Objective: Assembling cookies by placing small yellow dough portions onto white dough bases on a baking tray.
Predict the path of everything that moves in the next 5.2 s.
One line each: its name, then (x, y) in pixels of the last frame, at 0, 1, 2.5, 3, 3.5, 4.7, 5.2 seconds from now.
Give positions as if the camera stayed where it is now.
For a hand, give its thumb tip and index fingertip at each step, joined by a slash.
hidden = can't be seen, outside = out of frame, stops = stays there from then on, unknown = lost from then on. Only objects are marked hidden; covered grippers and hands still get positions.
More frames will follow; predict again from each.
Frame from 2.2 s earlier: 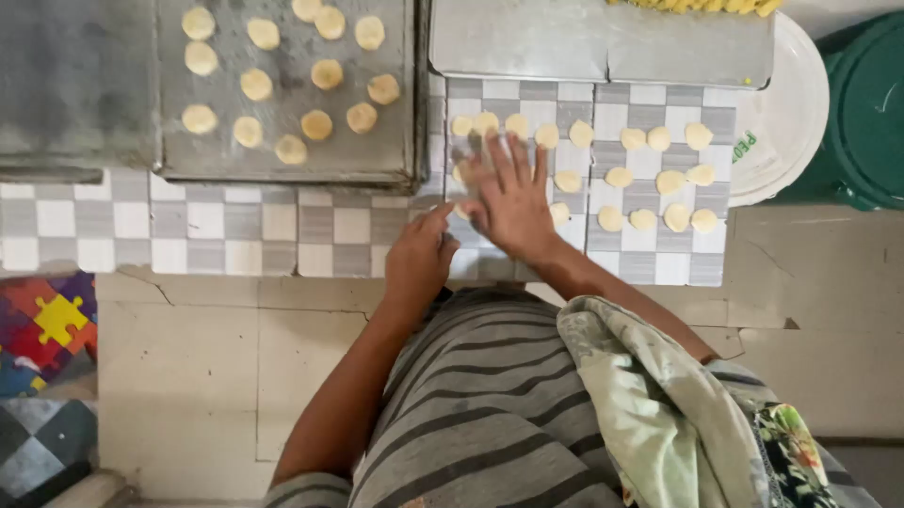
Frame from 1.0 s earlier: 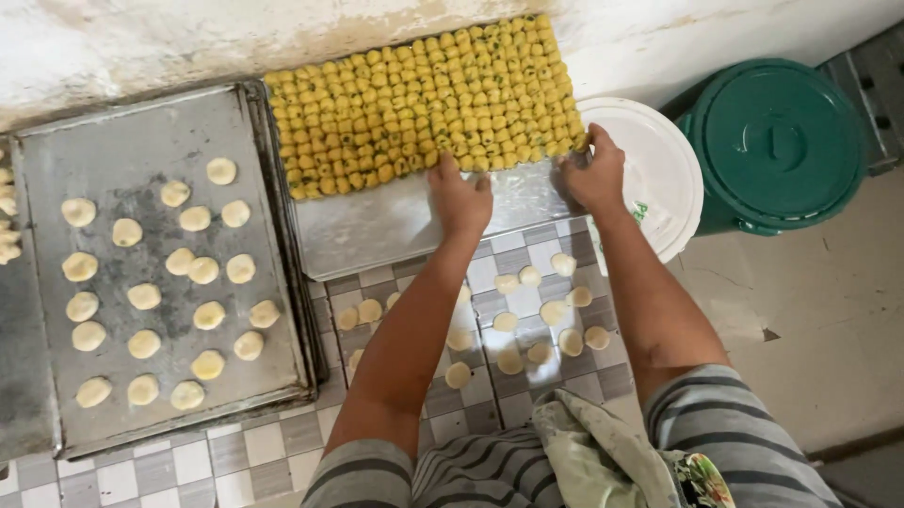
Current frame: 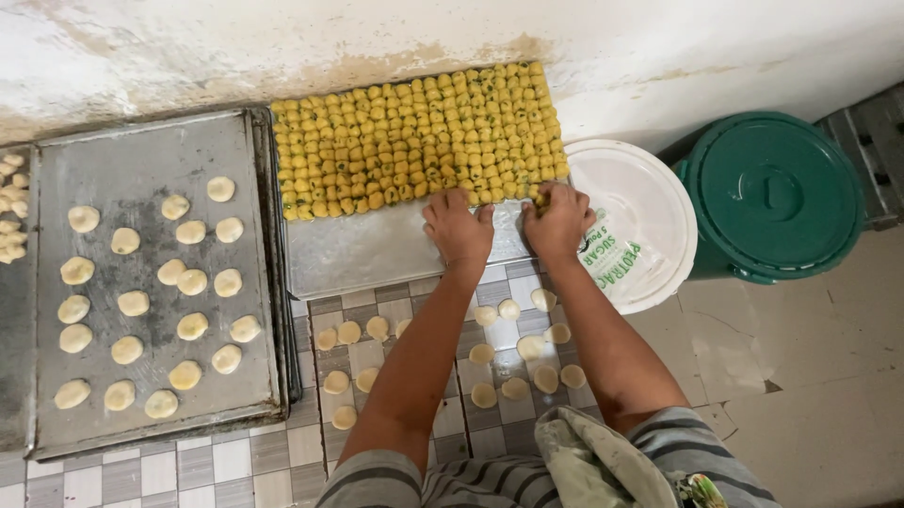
handful of yellow dough portions: (511, 192) (510, 206) (460, 461) (474, 452) (501, 394) (524, 385) (501, 379)
left hand: (493, 213)/(466, 201) (506, 226)/(501, 197) (467, 438)/(477, 418) (488, 449)/(483, 416) (517, 406)/(501, 373) (538, 380)/(522, 362) (517, 366)/(500, 354)
right hand: (527, 209)/(542, 196) (513, 226)/(516, 181) (455, 480)/(461, 438) (494, 485)/(481, 456) (600, 389)/(600, 372) (542, 386)/(537, 373) (524, 403)/(511, 372)

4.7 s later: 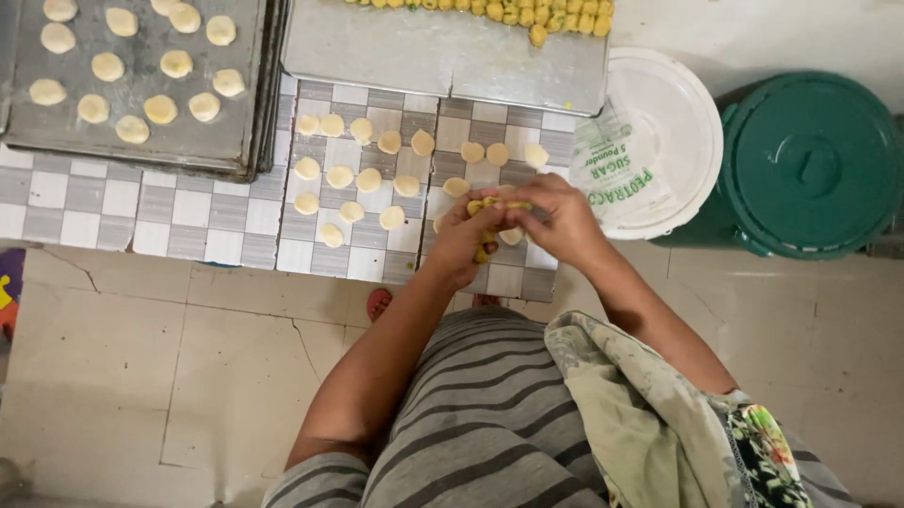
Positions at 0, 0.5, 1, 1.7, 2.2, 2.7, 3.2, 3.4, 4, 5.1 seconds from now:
handful of yellow dough portions: (489, 219) (468, 201) (454, 187) (468, 147) (486, 191) (467, 216) (460, 194) (453, 179) hidden hidden
left hand: (503, 208)/(494, 194) (487, 187)/(475, 179) (460, 167)/(461, 170) (473, 156)/(464, 125) (480, 184)/(489, 147) (490, 224)/(474, 207) (475, 207)/(462, 182) (469, 187)/(448, 167) (374, 16)/outside (449, 207)/(445, 193)
right hand: (505, 213)/(504, 198) (481, 216)/(479, 179) (485, 160)/(483, 132) (501, 196)/(504, 176) (470, 199)/(478, 174) (501, 244)/(509, 229) (501, 238)/(504, 219) (502, 241)/(504, 222) (510, 262)/(522, 246) (590, 158)/(591, 138)

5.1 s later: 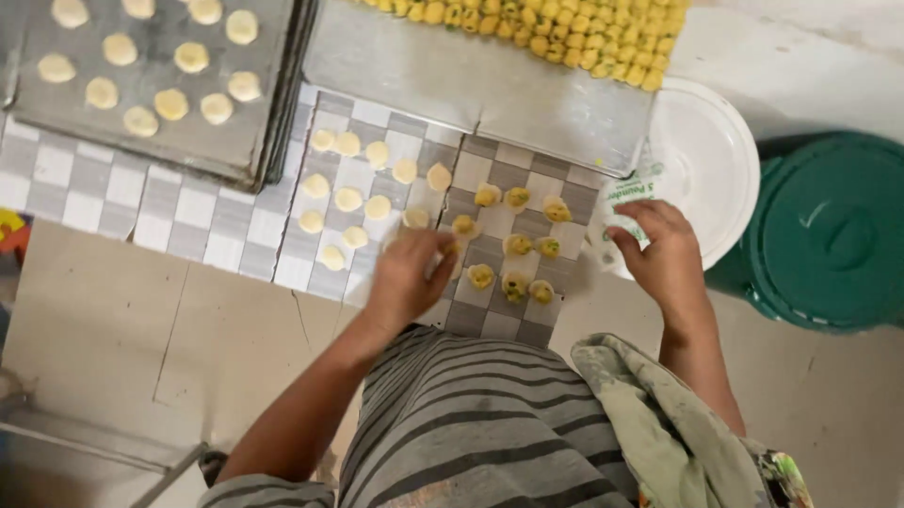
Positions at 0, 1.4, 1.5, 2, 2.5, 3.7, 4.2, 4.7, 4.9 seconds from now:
handful of yellow dough portions: hidden (633, 76) (631, 77) (600, 72) (570, 59) (543, 57) (383, 127) (346, 228) (321, 245)
yellow dough portion: hidden hidden hidden hidden hidden hidden (377, 93) (406, 173) (447, 175)
left hand: (454, 255)/(453, 243) (379, 235)/(378, 216) (366, 228)/(365, 212) (323, 200)/(325, 189) (307, 198)/(308, 187) (304, 213)/(304, 200) (311, 115)/(363, 125) (306, 183)/(356, 200) (268, 211)/(331, 223)
right hand: (610, 230)/(614, 211) (607, 74)/(649, 69) (611, 75)/(648, 74) (578, 65)/(605, 67) (549, 53)/(576, 58) (538, 67)/(550, 58) (387, 110)/(394, 104) (415, 184)/(421, 147) (449, 179)/(455, 156)

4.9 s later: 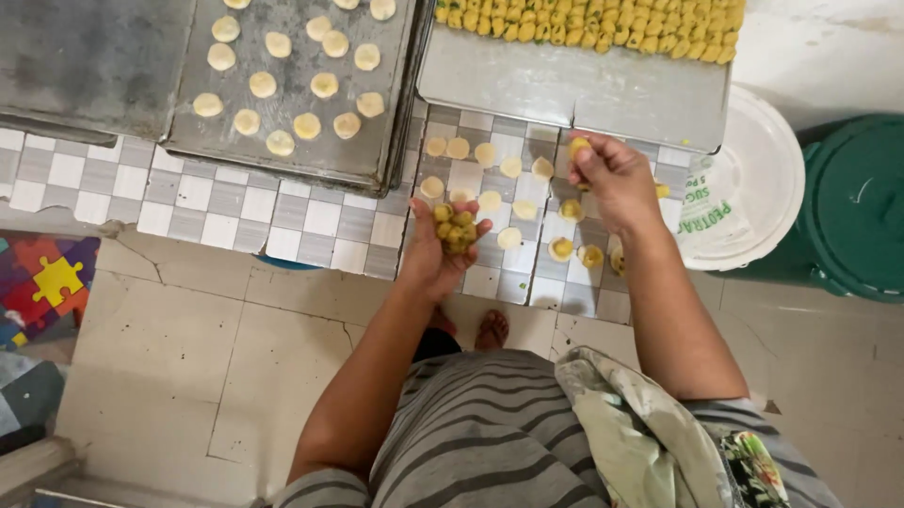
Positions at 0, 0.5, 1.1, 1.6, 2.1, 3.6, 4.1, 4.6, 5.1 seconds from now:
handful of yellow dough portions: (455, 229) (444, 230) (418, 220) (458, 233) (478, 235) (437, 208) (438, 197) (425, 192) hidden
yellow dough portion: (579, 147) (561, 160) (544, 173) stops
left hand: (409, 201)/(462, 208) (435, 198)/(458, 216) (423, 204)/(440, 202) (469, 229)/(480, 228) (487, 248)/(500, 236) (438, 200)/(447, 172) (440, 195)/(451, 162) (425, 205)/(427, 148) (419, 193)/(421, 161)
right hand: (580, 151)/(579, 134) (490, 199)/(490, 164) (532, 213)/(540, 204) (473, 227)/(473, 213) (512, 226)/(511, 207) (478, 192)/(475, 178) (438, 203)/(435, 182) (455, 185)/(437, 148) (463, 158)/(462, 135)

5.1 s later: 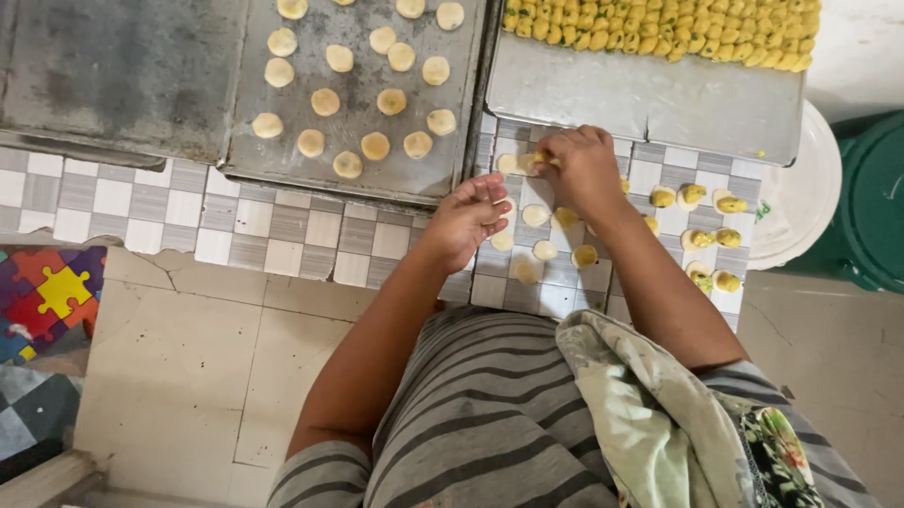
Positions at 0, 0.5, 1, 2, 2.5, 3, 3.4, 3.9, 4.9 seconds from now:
handful of yellow dough portions: hidden hidden (531, 29) (535, 37) (557, 44) (577, 55) (554, 187) (489, 220) (450, 227)
left hand: (501, 214)/(500, 180) (519, 175)/(520, 156) (557, 74)/(526, 24) (556, 60)/(533, 40) (578, 66)/(550, 34) (593, 60)/(572, 42) (571, 161)/(566, 165) (510, 216)/(504, 198) (451, 255)/(461, 205)
right hand: (538, 173)/(540, 151) (570, 205)/(573, 181) (704, 244)/(716, 220) (743, 146)/(751, 127) (753, 160)/(762, 141) (737, 179)/(749, 154) (574, 191)/(575, 161) (528, 222)/(529, 204) (504, 214)/(503, 197)

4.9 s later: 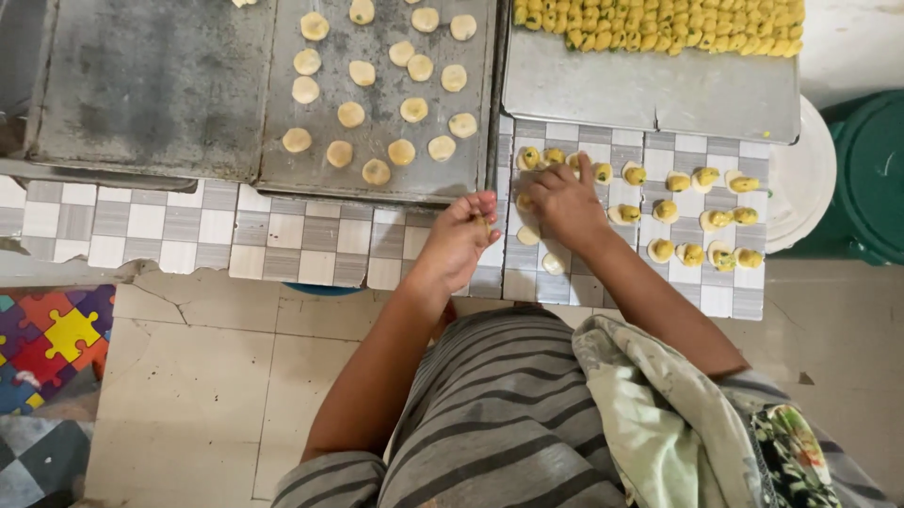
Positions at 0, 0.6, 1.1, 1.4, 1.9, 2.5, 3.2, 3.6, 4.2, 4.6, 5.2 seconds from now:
handful of yellow dough portions: (484, 220) (553, 221) (534, 234) hidden hidden hidden hidden hidden hidden hidden hidden
yellow dough portion: hidden hidden hidden hidden hidden hidden hidden (498, 52) (321, 309) (374, 281) (563, 261)
yellow dough portion: hidden hidden hidden hidden hidden hidden hidden (511, 43) (338, 301) (415, 223) (713, 248)
left hand: (487, 248)/(493, 199) (550, 237)/(561, 205) (540, 251)/(534, 215) (520, 249)/(505, 222) (477, 282)/(466, 261) (415, 327)/(395, 310) (395, 326)/(377, 310) (354, 305)/(345, 282) (329, 306)/(331, 288) (372, 284)/(375, 276) (568, 268)/(561, 255)
right hand: (528, 209)/(526, 193) (579, 229)/(577, 215) (570, 239)/(576, 213) (718, 128)/(744, 101) (563, 72)/(543, 55) (574, 38)/(569, 26) (602, 31)/(585, 20) (493, 67)/(489, 45) (348, 312)/(318, 300) (422, 230)/(421, 229) (724, 255)/(710, 235)

